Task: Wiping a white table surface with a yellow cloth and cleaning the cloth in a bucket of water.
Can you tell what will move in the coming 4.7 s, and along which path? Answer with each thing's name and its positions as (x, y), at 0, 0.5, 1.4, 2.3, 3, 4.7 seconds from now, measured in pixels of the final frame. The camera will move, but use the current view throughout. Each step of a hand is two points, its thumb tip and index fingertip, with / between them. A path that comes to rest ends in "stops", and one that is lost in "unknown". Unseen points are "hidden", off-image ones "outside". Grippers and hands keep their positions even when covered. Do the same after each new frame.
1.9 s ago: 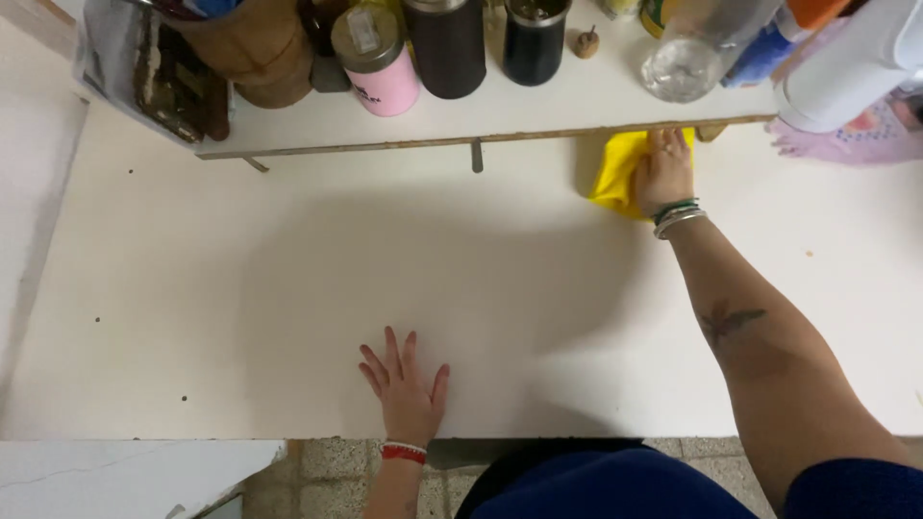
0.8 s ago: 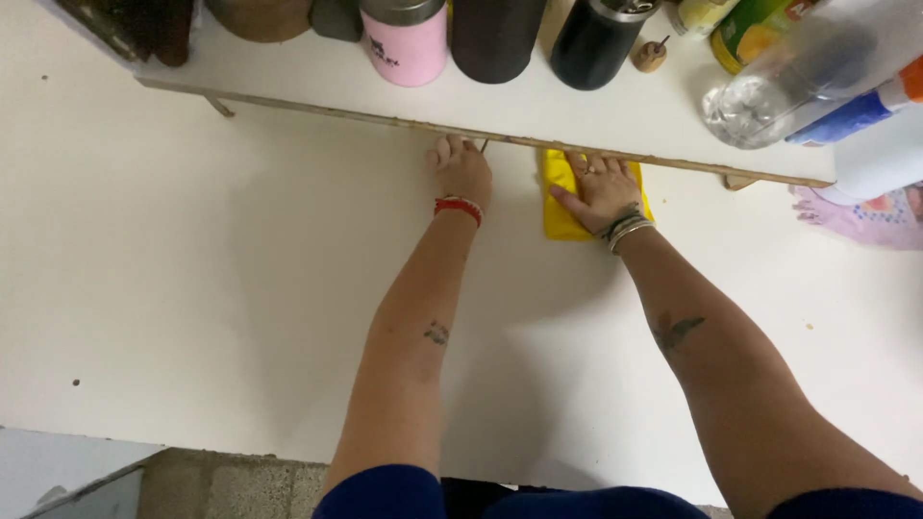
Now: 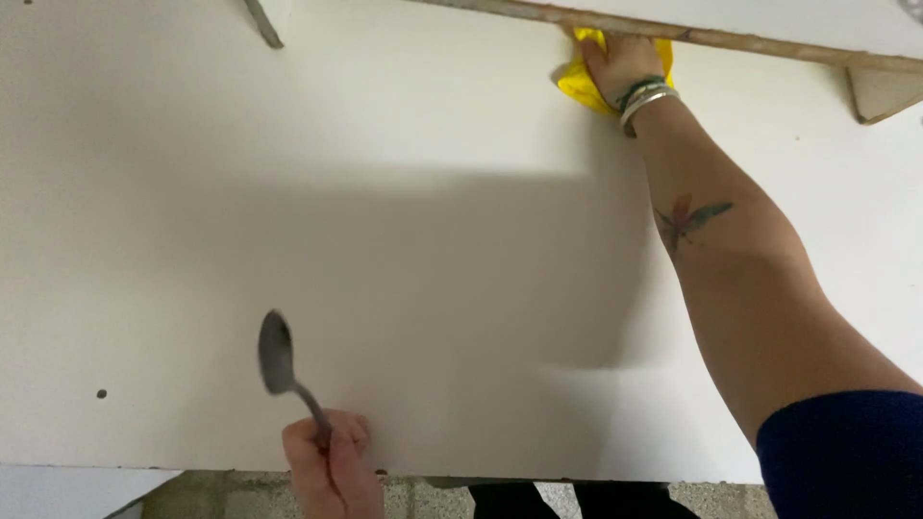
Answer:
yellow cloth: (606, 69) (457, 58) (846, 150) (575, 327) (735, 130) hidden
metal spoon: (298, 388) (272, 410) (371, 416) (471, 395) (480, 393) (500, 397)
left hand: (330, 434)/(332, 438) (296, 448)/(302, 446) (405, 457)/(406, 459) (497, 434)/(501, 445) (504, 436)/(508, 440) (520, 441)/(520, 442)
right hand: (590, 43)/(607, 28) (401, 33)/(424, 32) (813, 139)/(838, 105) (557, 351)/(525, 312) (702, 109)/(735, 85) unknown

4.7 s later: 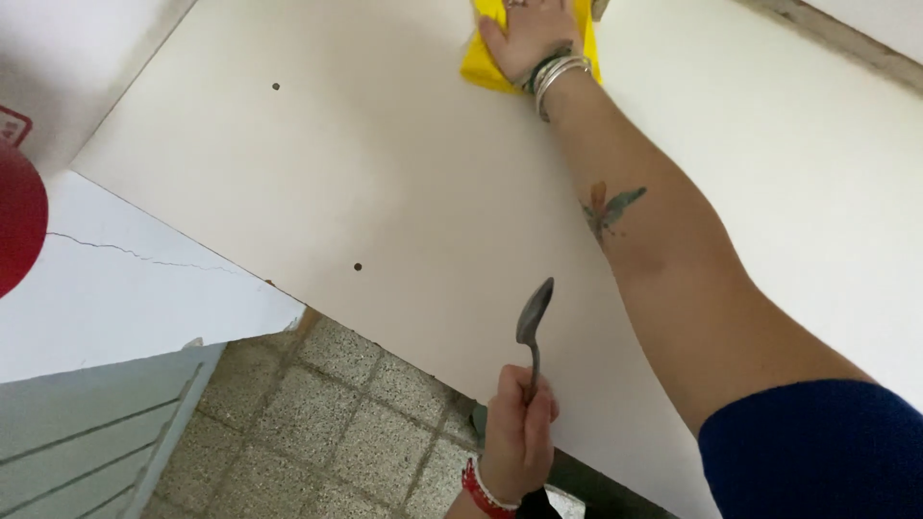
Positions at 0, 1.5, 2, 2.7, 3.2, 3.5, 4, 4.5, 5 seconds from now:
yellow cloth: hidden (575, 143) (605, 241) (606, 150) (443, 237) (496, 323) (813, 447) (686, 427) outside
metal spoon: (534, 345) (358, 422) (357, 419) (344, 433) (353, 428) (381, 401) (446, 359) (480, 307) (479, 308)
left hand: (540, 391)/(541, 392) (400, 444)/(398, 448) (398, 439)/(400, 442) (386, 450)/(386, 454) (394, 446)/(391, 447) (422, 433)/(420, 421) (467, 410)/(465, 401) (471, 355)/(464, 351) (466, 357)/(458, 354)

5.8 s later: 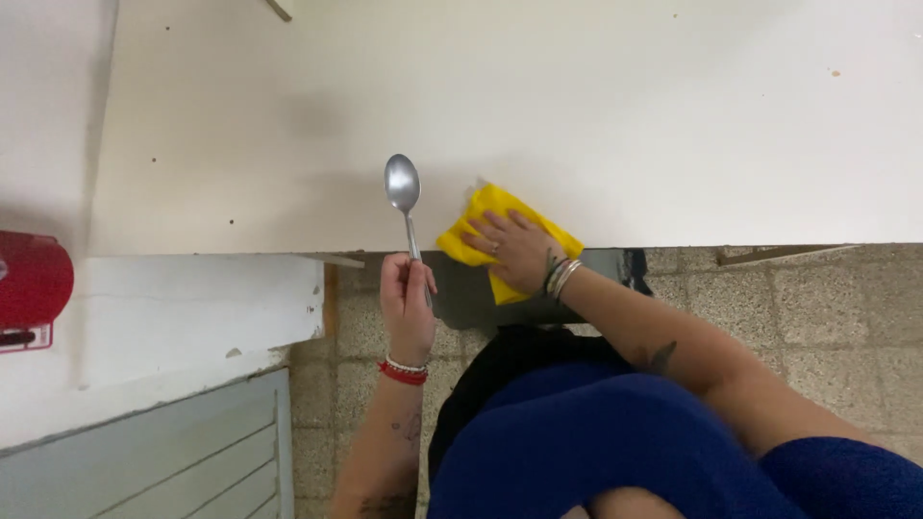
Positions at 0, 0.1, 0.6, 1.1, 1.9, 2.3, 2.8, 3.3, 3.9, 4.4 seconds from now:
yellow cloth: (505, 239) (547, 230) (809, 148) (528, 140) (717, 119) (395, 161) (640, 113) (735, 22) outside outside
metal spoon: (410, 228) (407, 243) (342, 373) (347, 332) (371, 313) (371, 320) (387, 301) (404, 280) (419, 286) (416, 293)
left hand: (414, 265)/(418, 271) (410, 279)/(416, 284) (374, 385)/(385, 391) (353, 339)/(359, 352) (368, 320)/(368, 334) (369, 323)/(364, 334) unknown
right hand: (489, 267)/(467, 232) (523, 256)/(505, 220) (765, 146)/(799, 109) (484, 146)/(510, 104) (677, 97)/(724, 77) (362, 179)/(357, 141) (597, 120)/(612, 83) (675, 16)/outside outside outside

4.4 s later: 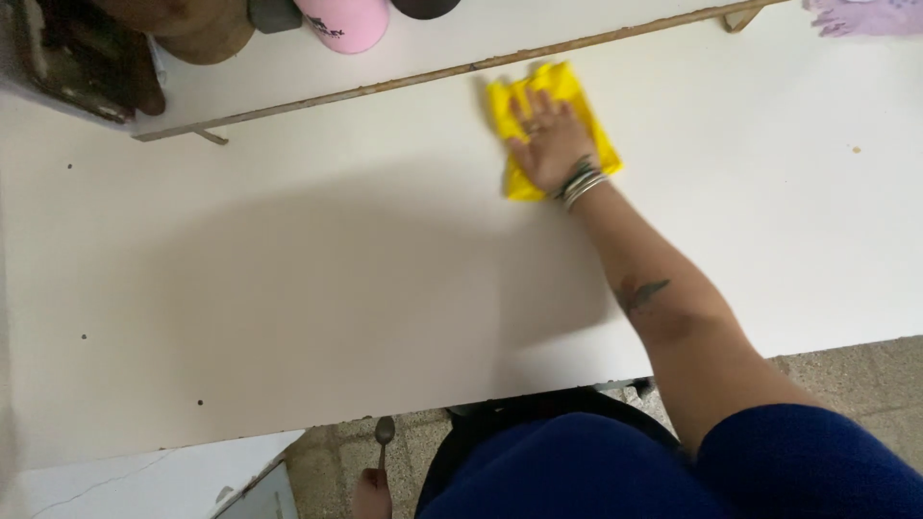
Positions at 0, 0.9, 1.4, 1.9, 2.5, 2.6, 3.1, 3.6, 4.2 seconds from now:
yellow cloth: (548, 130) (538, 201) (555, 159) (553, 168) (580, 289) (643, 253) (508, 157) (564, 269) (499, 249)
metal spoon: (382, 450) (365, 477) (363, 471) (356, 474) (353, 471) (357, 464) (357, 476) (345, 451) (317, 496)
left hand: (380, 465)/(380, 479) (364, 488)/(366, 501) (361, 488)/(364, 499) (357, 488)/(358, 499) (351, 484)/(351, 496) (355, 479)/(357, 489) (359, 487)/(358, 498) (344, 469)/(349, 481) (313, 517)/outside
right hand: (511, 142)/(517, 100) (509, 214)/(500, 175) (531, 168)/(528, 133) (529, 175)/(527, 142) (542, 318)/(533, 267) (604, 265)/(611, 219) (469, 170)/(477, 126) (537, 285)/(527, 248) (466, 253)/(482, 213)

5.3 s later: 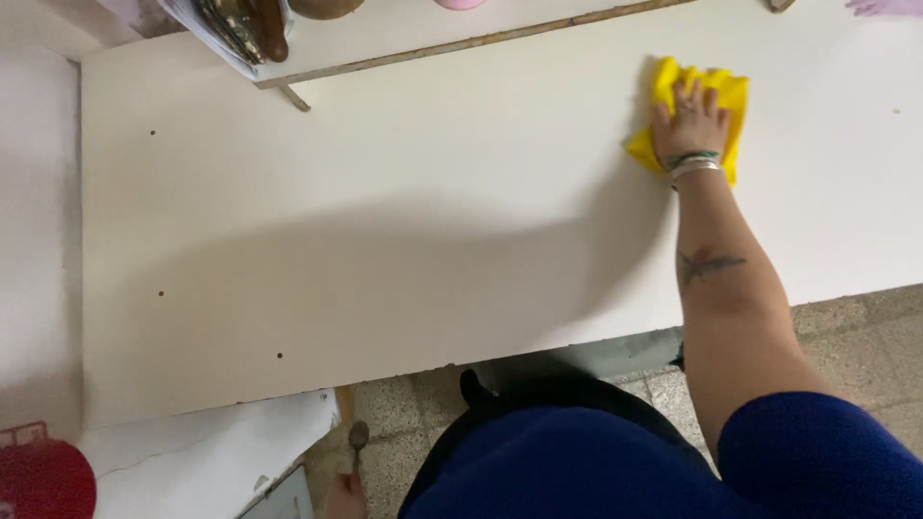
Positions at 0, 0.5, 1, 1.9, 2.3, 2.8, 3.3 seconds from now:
yellow cloth: (692, 118) (587, 225) (645, 236) (639, 142) (480, 114) (336, 307) (498, 153)
metal spoon: (356, 454) (379, 439) (421, 463) (422, 457) (381, 516) (316, 471) (327, 470)
left hand: (355, 471)/(355, 479) (378, 459)/(381, 471) (423, 478)/(424, 493) (427, 479)/(431, 489) outside (320, 496)/(329, 507) (329, 488)/(339, 499)
right hand: (658, 106)/(679, 79) (562, 248)/(541, 218) (621, 258)/(597, 229) (614, 147)/(612, 115) (449, 109)/(465, 78) (326, 332)/(291, 316) (467, 152)/(480, 119)

